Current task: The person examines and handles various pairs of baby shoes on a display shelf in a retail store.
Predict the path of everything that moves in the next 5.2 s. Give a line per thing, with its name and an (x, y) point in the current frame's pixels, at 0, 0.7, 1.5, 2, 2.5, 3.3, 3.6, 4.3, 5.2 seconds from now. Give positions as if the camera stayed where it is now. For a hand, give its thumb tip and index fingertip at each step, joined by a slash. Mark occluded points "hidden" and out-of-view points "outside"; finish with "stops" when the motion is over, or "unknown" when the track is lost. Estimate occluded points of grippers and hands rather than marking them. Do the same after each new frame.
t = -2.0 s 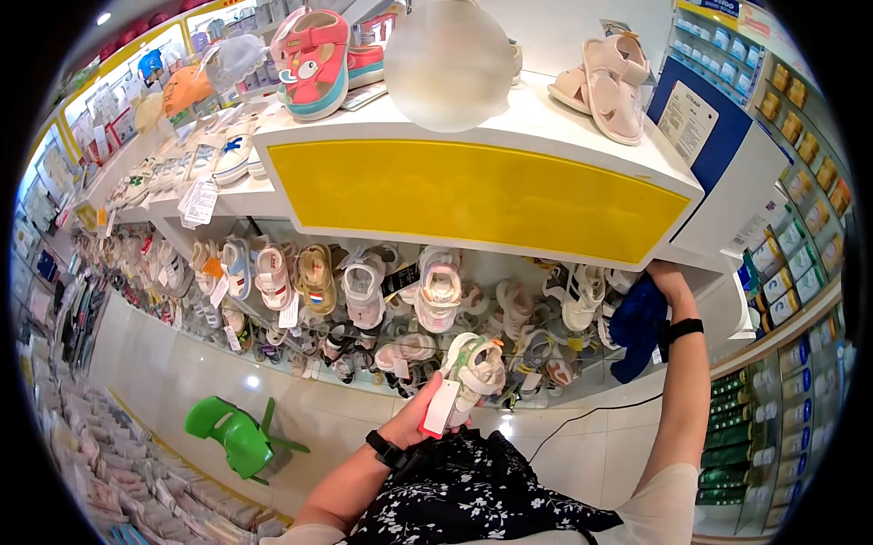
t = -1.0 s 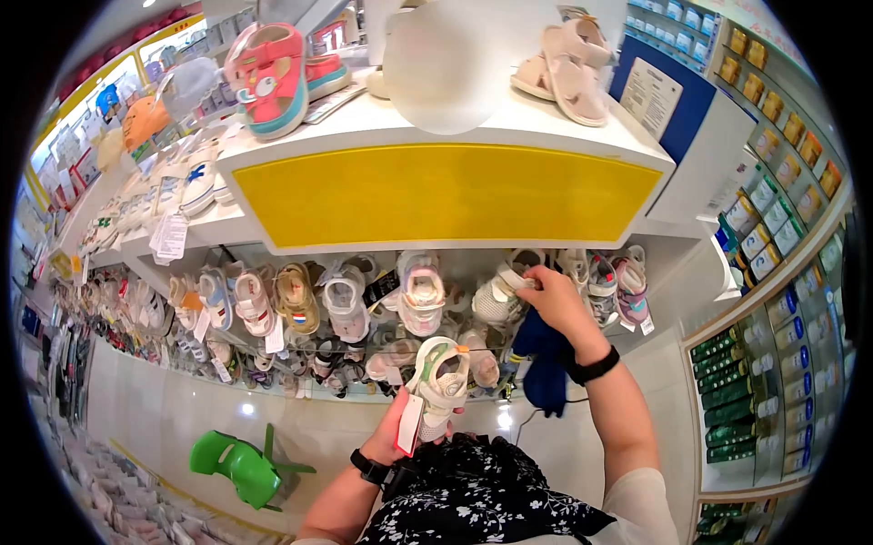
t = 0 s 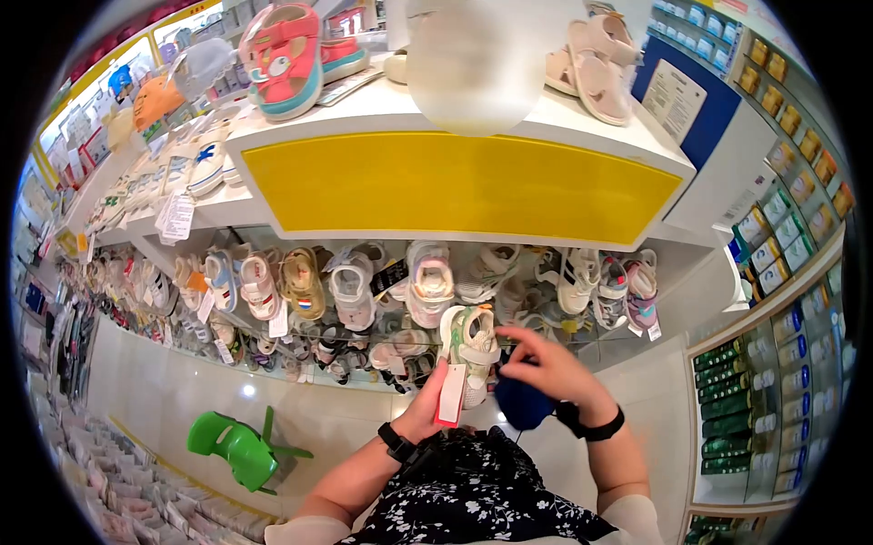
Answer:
dark blue cloth: (524, 399) (525, 350) (538, 344) (530, 335) (550, 359) (625, 378) (700, 348) (655, 383) (649, 327)
white and green sandal with red-edged tag: (471, 352) (497, 289) stops
pink and purple sneaker: (641, 294) (641, 294) (641, 294) (641, 294) (641, 294) (641, 294) (641, 288) (617, 342) (563, 391)
left hand: (443, 356)/(481, 359) (466, 351)/(480, 354) (484, 370)/(492, 367) (512, 372)/(517, 368) (525, 374)/(528, 369) (620, 381)/(622, 367) (632, 325)/(633, 316) (638, 353)/(613, 335) (586, 377)/(581, 354)
right hand: (505, 371)/(499, 334) (511, 318)/(515, 288) (538, 304)/(549, 293) (528, 334)/(538, 300) (559, 363)/(561, 329) (643, 346)/(635, 347) (660, 310)/(667, 284) (649, 377)/(658, 353) (638, 297)/(634, 272)

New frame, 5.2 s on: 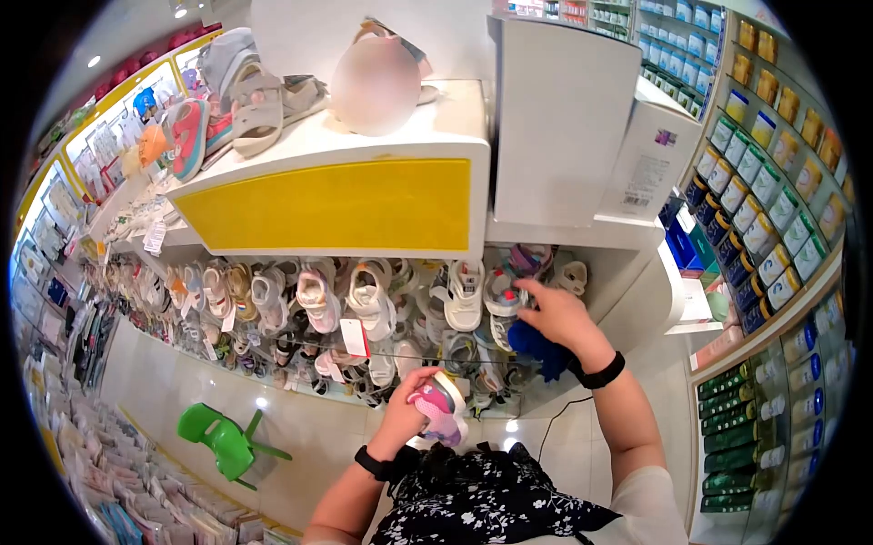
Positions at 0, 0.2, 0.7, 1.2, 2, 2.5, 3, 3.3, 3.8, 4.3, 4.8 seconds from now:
dark blue cloth: (540, 349) (536, 353) (493, 400) (464, 383) (522, 410) (514, 453) (473, 466) (463, 474) (478, 329) (445, 403) (480, 343)
pink and purple sneaker: (438, 409) (425, 407) (462, 413) (431, 414) (394, 410) (386, 411) (369, 414) (350, 433) (302, 440) (297, 428) (310, 417)
gray and white sandal with red accents: (503, 301) (505, 301) (462, 344) (423, 355) (436, 361) (453, 347) (447, 371) (418, 395) (366, 410) (363, 400) (377, 398)
white sneaker with black stripes: (464, 294) (464, 294) (464, 294) (464, 294) (504, 368) (480, 418) (430, 440) (410, 455) (354, 464) (345, 458) (359, 449)
left hand: (442, 395)/(440, 370) (426, 399)/(429, 375) (450, 416)/(463, 390) (423, 405)/(437, 384) (349, 370)/(390, 361) (376, 368)/(414, 346) (380, 401)/(411, 378) (360, 419)/(388, 397) (313, 426)/(333, 414) (303, 419)/(326, 408) (320, 410)/(343, 403)
right hand: (522, 313)/(522, 285) (516, 314)/(520, 291) (475, 377)/(475, 358) (448, 359)/(446, 328) (518, 396)/(525, 377) (500, 446)/(504, 430) (449, 453)/(450, 420) (439, 455)/(455, 445) (475, 335)/(480, 309) (463, 383)/(461, 360) (462, 353)/(490, 315)

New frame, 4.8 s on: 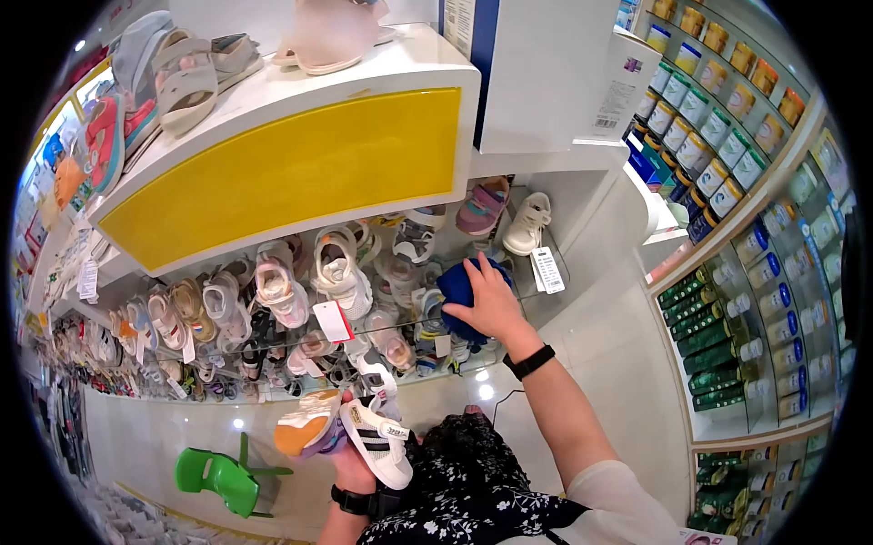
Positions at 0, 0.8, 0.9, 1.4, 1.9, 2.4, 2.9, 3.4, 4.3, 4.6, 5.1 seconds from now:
dark blue cloth: (467, 292) (480, 266) (466, 267) (513, 340) (489, 272) (422, 266) (443, 303) (509, 310) (562, 316) (573, 241) (552, 298)
pink and purple sneaker: (312, 425) (325, 407) (333, 408) (338, 404) (337, 427) (322, 460) (335, 430) (345, 413) (378, 390) (379, 386) (363, 396)
gray and white sandal with red accents: (374, 380) (389, 352) (396, 354) (402, 350) (388, 372) (363, 398) (385, 375) (399, 365) (433, 343) (437, 345) (426, 355)
white sneaker with black stripes: (378, 441) (395, 419) (402, 421) (407, 418) (406, 433) (391, 453) (404, 433) (413, 421) (441, 405) (442, 404) (427, 415)
left hand: (324, 414)/(345, 398) (337, 392)/(357, 374) (344, 394)/(363, 373) (349, 392)/(371, 373) (343, 411)/(364, 396) (330, 445)/(345, 425) (341, 416)/(364, 398) (356, 400)/(376, 383) (389, 378)/(411, 362) (389, 374)/(410, 362) (370, 386)/(397, 372)
right hand: (451, 306)/(469, 260) (488, 271)/(489, 243) (461, 281)/(472, 245) (519, 346)/(522, 325) (516, 259)/(504, 245) (437, 242)/(419, 230) (460, 286)/(441, 284) (535, 286)/(523, 277) (590, 299)/(573, 289) (569, 244)/(569, 236) (572, 290)/(569, 278)

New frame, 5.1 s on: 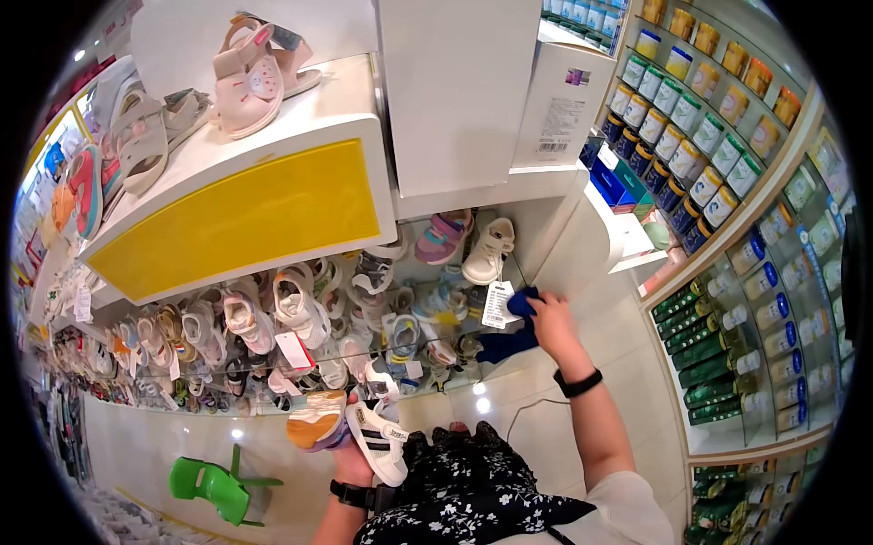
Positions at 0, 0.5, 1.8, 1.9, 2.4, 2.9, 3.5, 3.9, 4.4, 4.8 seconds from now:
dark blue cloth: (514, 327) (448, 304) (404, 362) (392, 369) (435, 301) (445, 294) (418, 279) (475, 279) (532, 231) (584, 263)
pink and purple sneaker: (319, 421) (309, 422) (284, 441) (284, 440) (300, 430) (304, 434) (318, 428) (311, 436) (307, 426) (322, 423)
gray and white sandal with red accents: (379, 384) (366, 389) (331, 400) (334, 399) (353, 395) (356, 397) (376, 397) (368, 404) (369, 395) (383, 398)
white sneaker with black stripes: (378, 441) (364, 444) (338, 456) (339, 457) (354, 452) (357, 455) (369, 455) (365, 459) (364, 454) (375, 452)
pink and purple sneaker: (443, 237) (443, 237) (379, 321) (374, 317) (370, 325) stops
left hand: (326, 412)/(351, 400) (313, 412)/(338, 402) (290, 429)/(308, 417) (289, 429)/(308, 417) (305, 419)/(328, 412) (310, 423)/(332, 414) (323, 419)/(347, 412) (318, 425)/(340, 418) (320, 417)/(341, 412) (330, 414)/(354, 409)
right hand: (535, 320)/(533, 307) (452, 314)/(454, 299) (381, 333)/(388, 325) (369, 332)/(374, 316) (431, 237)/(435, 228) (429, 257)/(435, 247) (433, 259)/(419, 228) (520, 222)/(515, 199) (552, 206)/(556, 177) (603, 199)/(608, 180)

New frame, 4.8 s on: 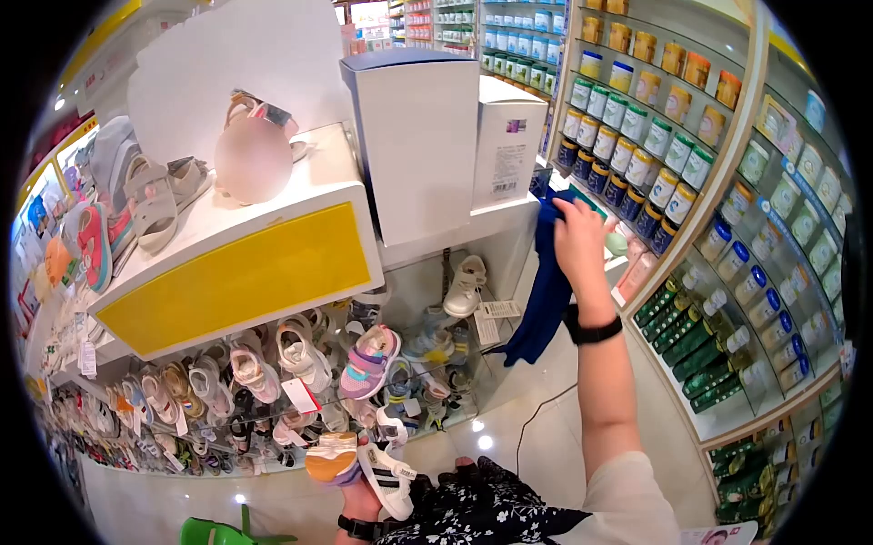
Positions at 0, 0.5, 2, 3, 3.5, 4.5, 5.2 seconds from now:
dark blue cloth: (547, 279) (556, 325) (364, 316) (197, 377) (303, 396) (507, 413) (443, 401)
pink and purple sneaker: (336, 459) (339, 454) (314, 479) outside (272, 531) (298, 485) (289, 479)
gray and white sandal with red accents: (389, 429) (394, 426) (354, 438) (274, 501) (292, 487) (344, 446) (331, 414)
white sneaker with black stripes: (389, 480) (391, 475) (363, 491) (306, 543) (314, 534) (350, 499) (350, 472)
left hand: (341, 449)/(363, 442) (344, 445)/(368, 438) (318, 468)/(335, 460) (264, 537)/(270, 519) (269, 519)/(283, 505) (308, 475)/(325, 464) (293, 461)/(307, 441)
right hand: (554, 222)/(557, 205) (571, 315)/(583, 291) (376, 285)/(348, 267) (169, 344)/(165, 342) (301, 343)/(303, 337) (493, 369)/(487, 375) (426, 395)/(417, 385)

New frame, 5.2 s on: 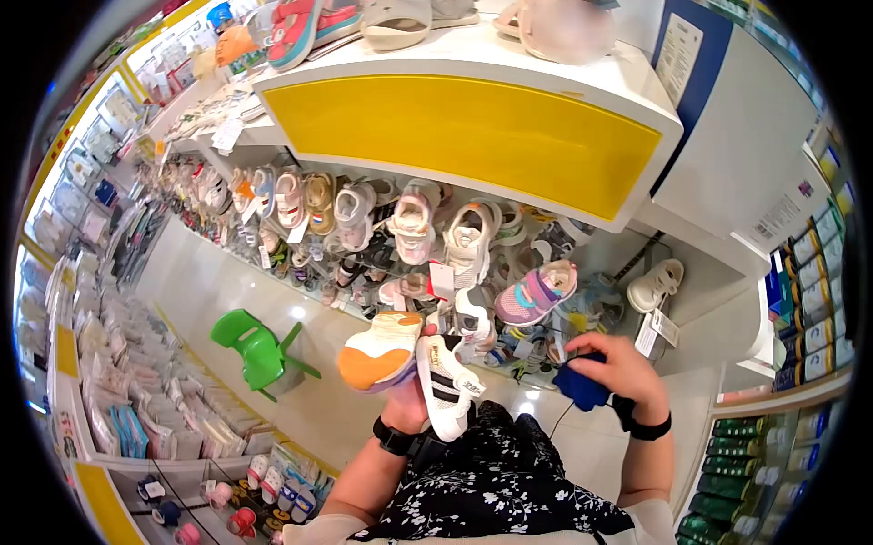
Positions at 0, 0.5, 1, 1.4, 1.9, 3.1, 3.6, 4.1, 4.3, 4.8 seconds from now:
dark blue cloth: (582, 381) (493, 422) (650, 396) (650, 361) (656, 373) (609, 340) (602, 322) (520, 452) (535, 446) (520, 430)
pink and purple sneaker: (381, 353) (376, 358) (425, 374) (440, 385) (455, 378) (432, 379) (442, 369) (533, 380) (547, 382) (543, 363)
gray and white sandal with red accents: (472, 319) (461, 313) (487, 331) (489, 340) (490, 330) (455, 325) (453, 317) (491, 327) (505, 320) (487, 310)
white sneaker with black stripes: (447, 386) (445, 390) (680, 313) (677, 302) (670, 306) stops
pink and purple sneaker: (535, 293) (535, 293) (535, 293) (535, 293) (535, 293) (602, 272) (596, 261) (606, 264) stops
left hand: (399, 338)/(428, 328) (387, 346)/(420, 329) (406, 348)/(433, 343) (403, 356)/(438, 344) (412, 341)/(451, 334) (412, 358)/(432, 343) (431, 354)/(441, 332) (521, 370)/(534, 340) (544, 362)/(544, 338) (537, 353)/(531, 315)
right hand: (574, 366)/(571, 349) (475, 405)/(462, 379) (668, 339)/(673, 344) (671, 320)/(676, 320) (676, 348)/(685, 343) (610, 276)/(621, 268) (611, 267)/(625, 253) (524, 428)/(511, 401) (545, 420)/(553, 393) (525, 406)/(544, 373)

